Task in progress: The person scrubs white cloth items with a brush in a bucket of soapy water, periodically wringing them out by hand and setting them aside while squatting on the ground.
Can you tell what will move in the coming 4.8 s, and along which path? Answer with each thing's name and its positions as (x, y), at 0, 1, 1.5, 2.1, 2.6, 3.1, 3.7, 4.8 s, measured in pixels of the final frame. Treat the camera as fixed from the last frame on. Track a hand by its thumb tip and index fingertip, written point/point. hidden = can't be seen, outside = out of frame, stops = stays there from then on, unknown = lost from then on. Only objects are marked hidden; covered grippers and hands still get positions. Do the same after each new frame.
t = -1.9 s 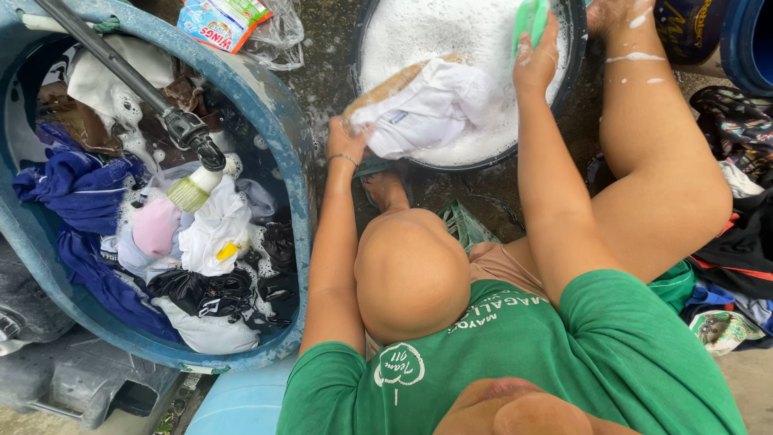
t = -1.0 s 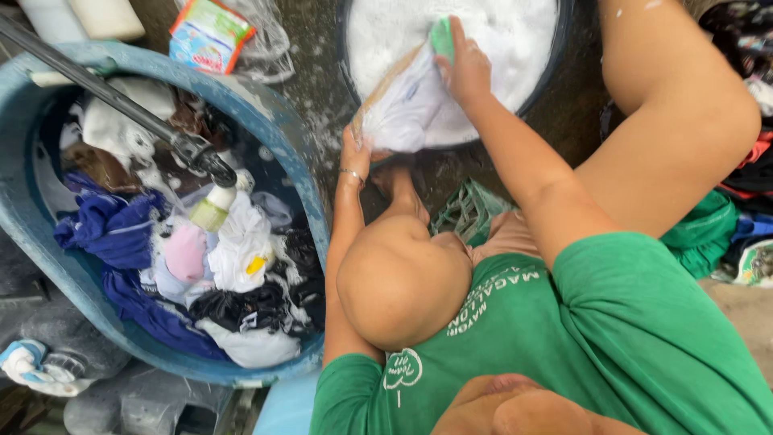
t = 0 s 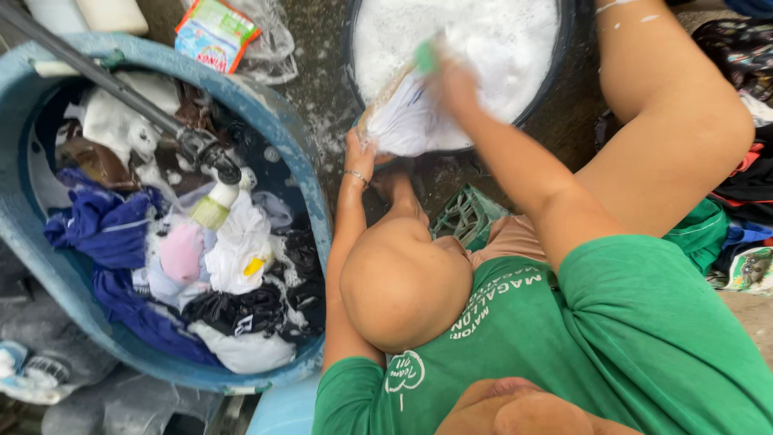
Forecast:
green scrub brush: (426, 58) (387, 125) (469, 70) (366, 123) (423, 51) (385, 115) (440, 47) (397, 122)
white cloth garment: (411, 111) (441, 90) (418, 100) (438, 81) (415, 113) (448, 84) (413, 110) (446, 86)
right hand: (432, 81)/(438, 53) (430, 74)/(438, 42) (480, 52)/(485, 32) (374, 126)/(383, 85) (410, 93)/(421, 61) (403, 109)/(414, 83) (428, 72)/(447, 45) (407, 125)/(412, 93)

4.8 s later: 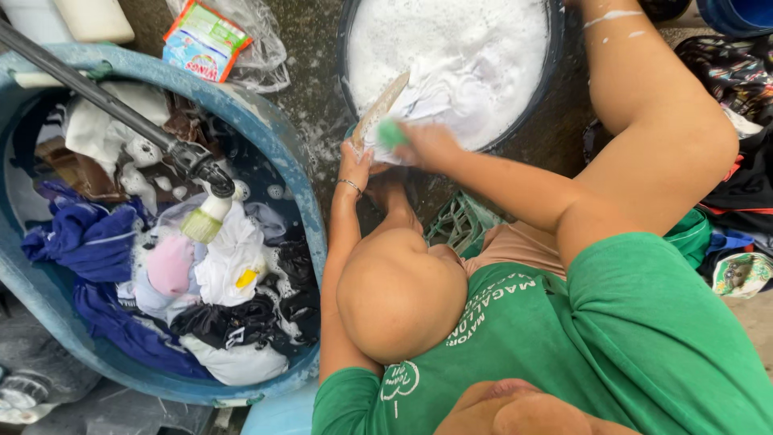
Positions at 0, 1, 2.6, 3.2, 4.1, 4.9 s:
green scrub brush: (390, 134) (382, 141) (426, 54) hidden (459, 49) (459, 49)
white cloth garment: (437, 99) (431, 104) (407, 129) (418, 114) (434, 106) (500, 142)
left hand: (371, 149)/(356, 134) (371, 149)/(359, 133) (370, 158)/(355, 143) (371, 156)/(352, 132) (366, 144)/(353, 129) (436, 138)/(449, 130)
right hand: (400, 137)/(405, 106) (393, 158)/(388, 129) (419, 74)/(432, 48) unknown

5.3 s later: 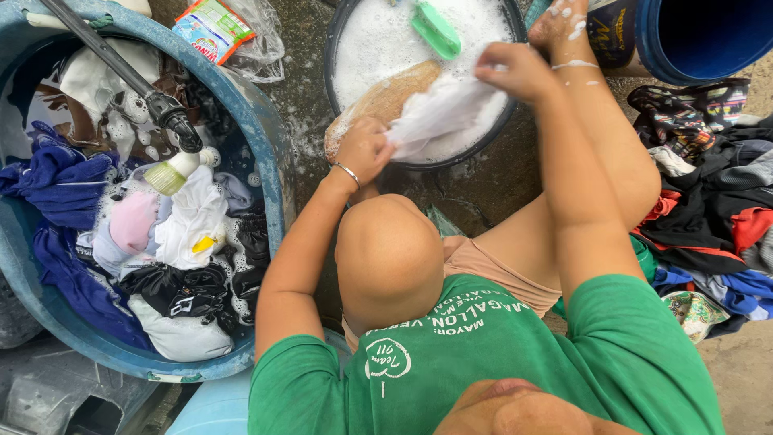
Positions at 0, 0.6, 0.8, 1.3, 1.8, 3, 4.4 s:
green scrub brush: (436, 30) (374, 84) (364, 108) (429, 70) (374, 133) (390, 110) (404, 79)
white cloth garment: (441, 112) (423, 89) (417, 92) (390, 113) (418, 105) (419, 94) (391, 120)
left hand: (393, 148)/(381, 147) (350, 128)/(339, 125) (349, 133)/(338, 131) (351, 144)/(340, 143) (351, 147)/(342, 144) (353, 143)/(343, 139) (345, 163)/(339, 160)
right hand: (482, 78)/(481, 68) (377, 101)/(401, 69) (376, 124)/(383, 85) (415, 97)/(429, 66) (398, 121)/(405, 92) (406, 108)/(419, 76) (401, 130)/(389, 108)

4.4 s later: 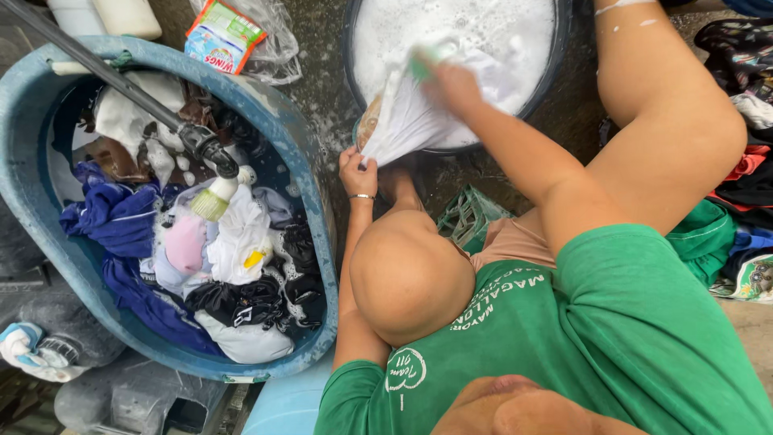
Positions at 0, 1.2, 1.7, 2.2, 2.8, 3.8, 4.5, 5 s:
green scrub brush: (422, 66) (385, 134) (408, 114) (459, 56) (460, 69) (424, 58) (429, 51) (397, 115)
white cloth garment: (413, 109) (440, 90) (428, 97) (417, 99) (424, 98) (414, 97) (411, 99) (441, 70)
left hand: (371, 160)/(365, 158) (376, 158)/(369, 155) (375, 162)/(369, 158) (374, 158)/(366, 156) (415, 135)/(408, 132) (372, 136)/(364, 114) (374, 146)/(366, 132) (373, 141)/(369, 129)
right hand: (425, 118)/(410, 98) (405, 127)/(410, 120) (418, 138)/(411, 124) (421, 110)/(434, 105) (454, 45)/(439, 53) (420, 61)/(432, 29) (425, 81)/(425, 45) (426, 94)/(423, 60)

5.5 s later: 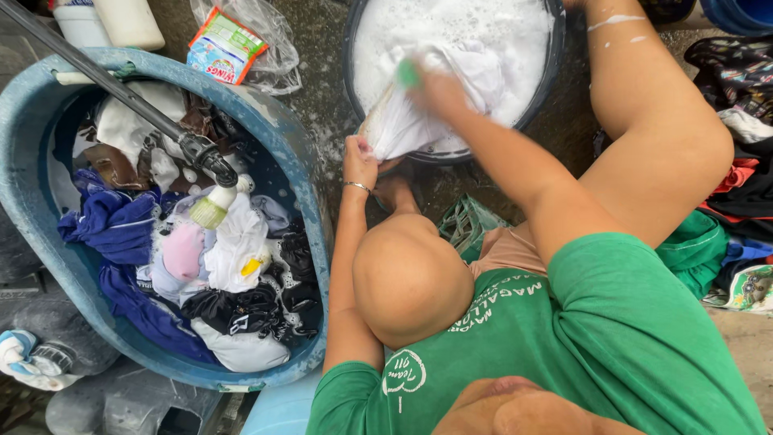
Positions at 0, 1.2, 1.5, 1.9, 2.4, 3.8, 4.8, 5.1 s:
green scrub brush: (409, 75) (536, 53) (468, 47) (361, 147) (397, 90) (430, 39) (396, 93) (426, 53)
white cloth garment: (417, 109) (423, 36) (379, 92) (380, 78) (379, 94) (377, 85) (383, 113) (385, 102)
right hand: (417, 98)/(422, 67) outside/(518, 6) (478, 20)/(456, 31) (374, 149)/(377, 114) (402, 115)/(403, 87) (427, 30)/(418, 28) (405, 116)/(403, 83) (417, 84)/(425, 56)

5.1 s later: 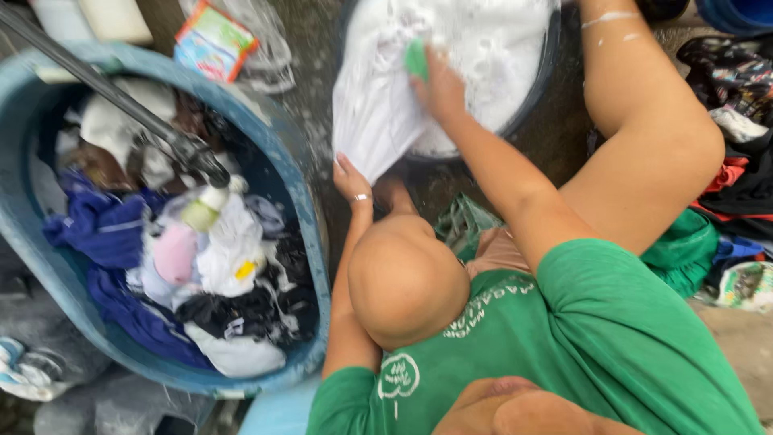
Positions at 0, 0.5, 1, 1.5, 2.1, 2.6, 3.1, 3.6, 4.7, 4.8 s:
green scrub brush: (417, 60) (375, 164) (393, 78) (427, 42) (352, 159) (377, 129) (432, 40) (420, 69) (500, 36) (459, 69)
white cloth garment: (377, 109) (386, 97) (373, 115) (378, 106) (395, 84) (395, 88) (383, 105) (386, 111) (395, 98) (387, 103)
left hand: (339, 158)/(346, 161) (341, 156)/(347, 156) (341, 161)/(347, 163) (319, 134)/(355, 104) (340, 156)/(345, 151) (339, 160)/(344, 151) (340, 162)/(344, 155) (342, 161)/(345, 153) (340, 146)/(348, 134) (351, 150)/(353, 142)
right hand: (408, 91)/(415, 63) (395, 163)/(381, 140) (401, 100)/(402, 76) (435, 18)/(425, 23) (367, 157)/(365, 124) (396, 134)/(389, 111) (420, 77)/(427, 51) (422, 94)/(427, 65) (513, 15)/(497, 18) (468, 52)/(452, 57)

